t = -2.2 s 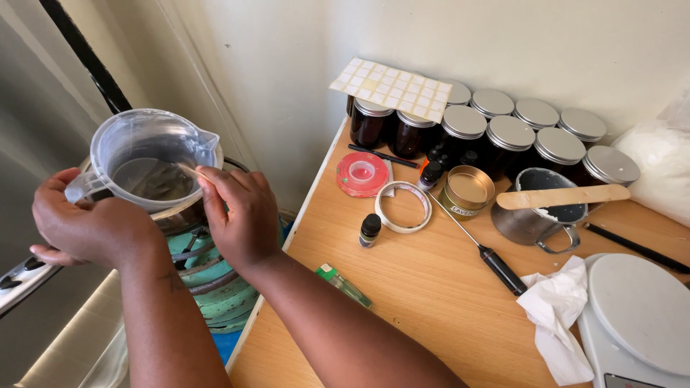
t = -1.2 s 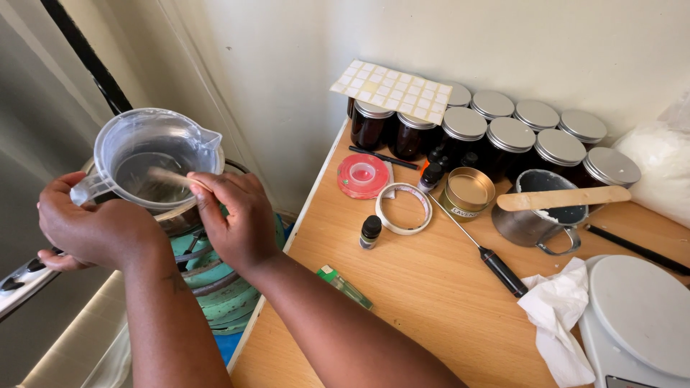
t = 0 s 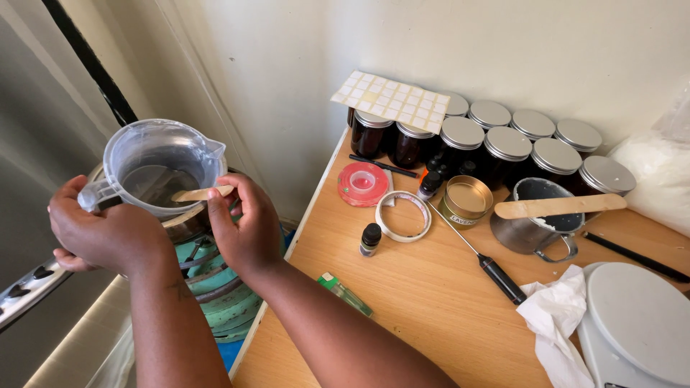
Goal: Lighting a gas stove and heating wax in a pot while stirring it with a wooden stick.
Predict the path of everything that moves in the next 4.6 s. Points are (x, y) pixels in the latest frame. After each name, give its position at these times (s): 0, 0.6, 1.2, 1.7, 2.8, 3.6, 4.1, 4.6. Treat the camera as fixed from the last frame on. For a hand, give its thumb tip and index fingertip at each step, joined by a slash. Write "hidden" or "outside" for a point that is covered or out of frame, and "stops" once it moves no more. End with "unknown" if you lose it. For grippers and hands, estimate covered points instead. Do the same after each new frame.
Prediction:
left hand: (115, 227)/(84, 183) (118, 369)/(129, 367) (187, 295)/(161, 294) (182, 280)/(160, 282) (180, 279)/(162, 277) unknown
right hand: (214, 193)/(217, 183) (211, 200)/(213, 188) (210, 200)/(210, 187) (210, 200)/(211, 188) (210, 199)/(210, 188) (204, 194)/(207, 184) (195, 203)/(206, 189) (195, 200)/(205, 186)

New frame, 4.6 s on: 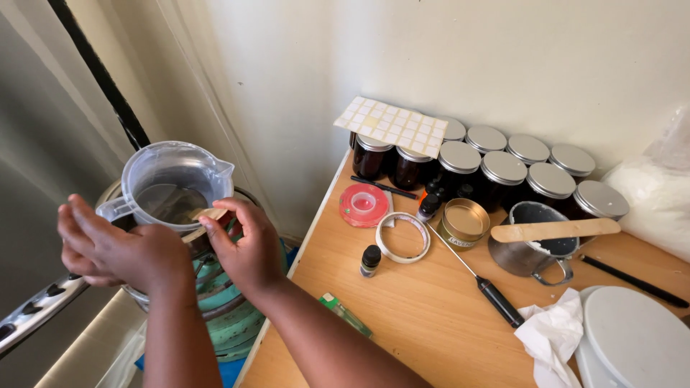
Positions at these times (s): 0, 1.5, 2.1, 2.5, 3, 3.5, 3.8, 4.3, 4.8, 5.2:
clear plastic measuring jug: (175, 186) (170, 194) (170, 190) (170, 192) (169, 195) (161, 193) (161, 190) (154, 194) (165, 195) (166, 197)
wooden stirring stick: (208, 214) (193, 213) (191, 216) (185, 206) (187, 211) (189, 206) (188, 212) (179, 194) (185, 202) (182, 204)
left hand: (135, 252)/(75, 201) (185, 240)/(161, 233) (173, 256)/(151, 238) (166, 261)/(146, 241) (154, 264)/(138, 239) (139, 256)/(125, 236) (142, 250)/(126, 235) (137, 236)/(117, 226) (135, 240)/(127, 222) (135, 241)/(126, 222)
right hand: (205, 220)/(215, 206) (211, 214)/(215, 205) (199, 223)/(193, 214) (196, 227)/(188, 214) (206, 217)/(198, 207) (205, 218)/(195, 203) (199, 221)/(196, 198) (214, 221)/(207, 191) (214, 234)/(196, 191) (220, 239)/(195, 192)

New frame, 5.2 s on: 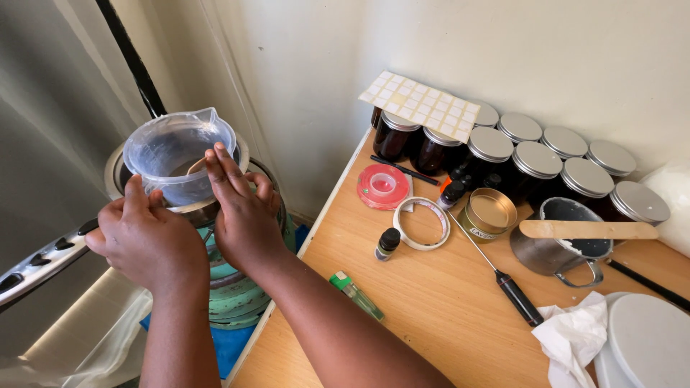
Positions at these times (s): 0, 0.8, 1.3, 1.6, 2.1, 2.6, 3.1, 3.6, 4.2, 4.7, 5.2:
wooden stirring stick: (195, 166) (194, 169) (192, 170) (193, 171) (193, 172) (191, 176) (189, 178) (206, 178) (199, 182) (199, 186) (206, 185)
left hand: (144, 201)/(136, 181) (143, 201)/(134, 181) (144, 204)/(133, 183) (144, 204)/(133, 184) (142, 205)/(133, 184) (143, 208)/(133, 187) (140, 224)/(136, 197) (142, 238)/(138, 191) (146, 227)/(143, 188) (152, 224)/(149, 192) (158, 218)/(138, 192)
right hand: (232, 208)/(209, 155) (221, 209)/(207, 159) (222, 210)/(204, 159) (222, 211)/(204, 161) (220, 211)/(204, 162) (207, 210)/(202, 165) (205, 200)/(193, 188) (219, 181)/(209, 170) (220, 183)/(209, 174) (216, 184)/(209, 173) (211, 190)/(199, 176)

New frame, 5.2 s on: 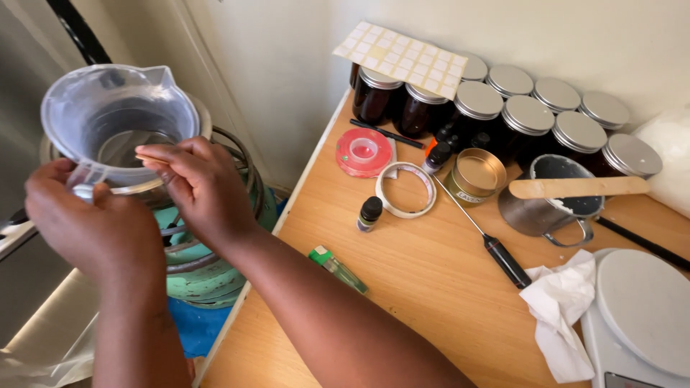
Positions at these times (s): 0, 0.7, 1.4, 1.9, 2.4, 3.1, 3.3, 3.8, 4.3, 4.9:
left hand: (100, 200)/(69, 171) (107, 179)/(95, 171) (111, 191)/(89, 169) stops
right hand: (158, 164)/(140, 148) (167, 159)/(152, 146) (162, 161)/(143, 148) (165, 162)/(155, 153) (170, 169)/(143, 146) (168, 159)/(147, 146) (173, 162)/(151, 147) (166, 160)/(162, 154) (180, 168)/(146, 146) (168, 165)/(147, 149)

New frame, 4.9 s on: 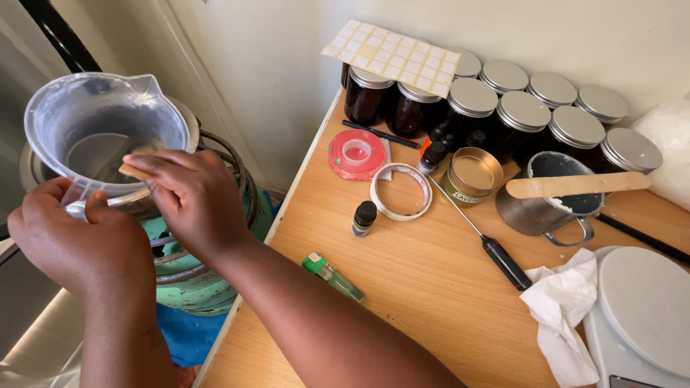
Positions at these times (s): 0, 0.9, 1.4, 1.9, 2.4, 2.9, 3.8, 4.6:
left hand: (89, 204)/(67, 183) (87, 209)/(68, 183) (90, 207)/(69, 183) (87, 207)/(64, 183) (88, 206)/(69, 182) (88, 206)/(69, 183) (90, 207)/(68, 182) (87, 222)/(97, 214)
right hand: (149, 175)/(125, 160) (148, 170)/(134, 161) (141, 173)/(135, 164) (155, 171)/(131, 157) (148, 172)/(138, 165) (140, 176)/(124, 164) stops

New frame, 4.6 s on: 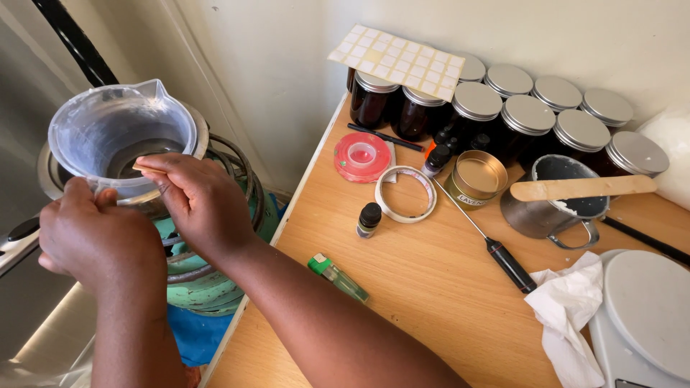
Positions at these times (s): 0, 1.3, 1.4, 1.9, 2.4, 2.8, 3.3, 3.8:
wooden stirring stick: (148, 169) (160, 160) (168, 158) (150, 163) (155, 156) (162, 159) (154, 130) (168, 155)
left hand: (101, 221)/(111, 214) (107, 224)/(107, 199) (106, 227)/(108, 195) (106, 222)/(100, 187) (108, 228)/(102, 186) (106, 213)/(92, 182) (111, 215)/(91, 185) (113, 218)/(95, 188)
right hand: (155, 175)/(139, 162) (171, 166)/(172, 169) (178, 161)/(173, 153) (162, 170)/(188, 194) (168, 165)/(154, 152) (180, 173)/(185, 183) (219, 199)/(223, 205) (232, 211)/(242, 222)

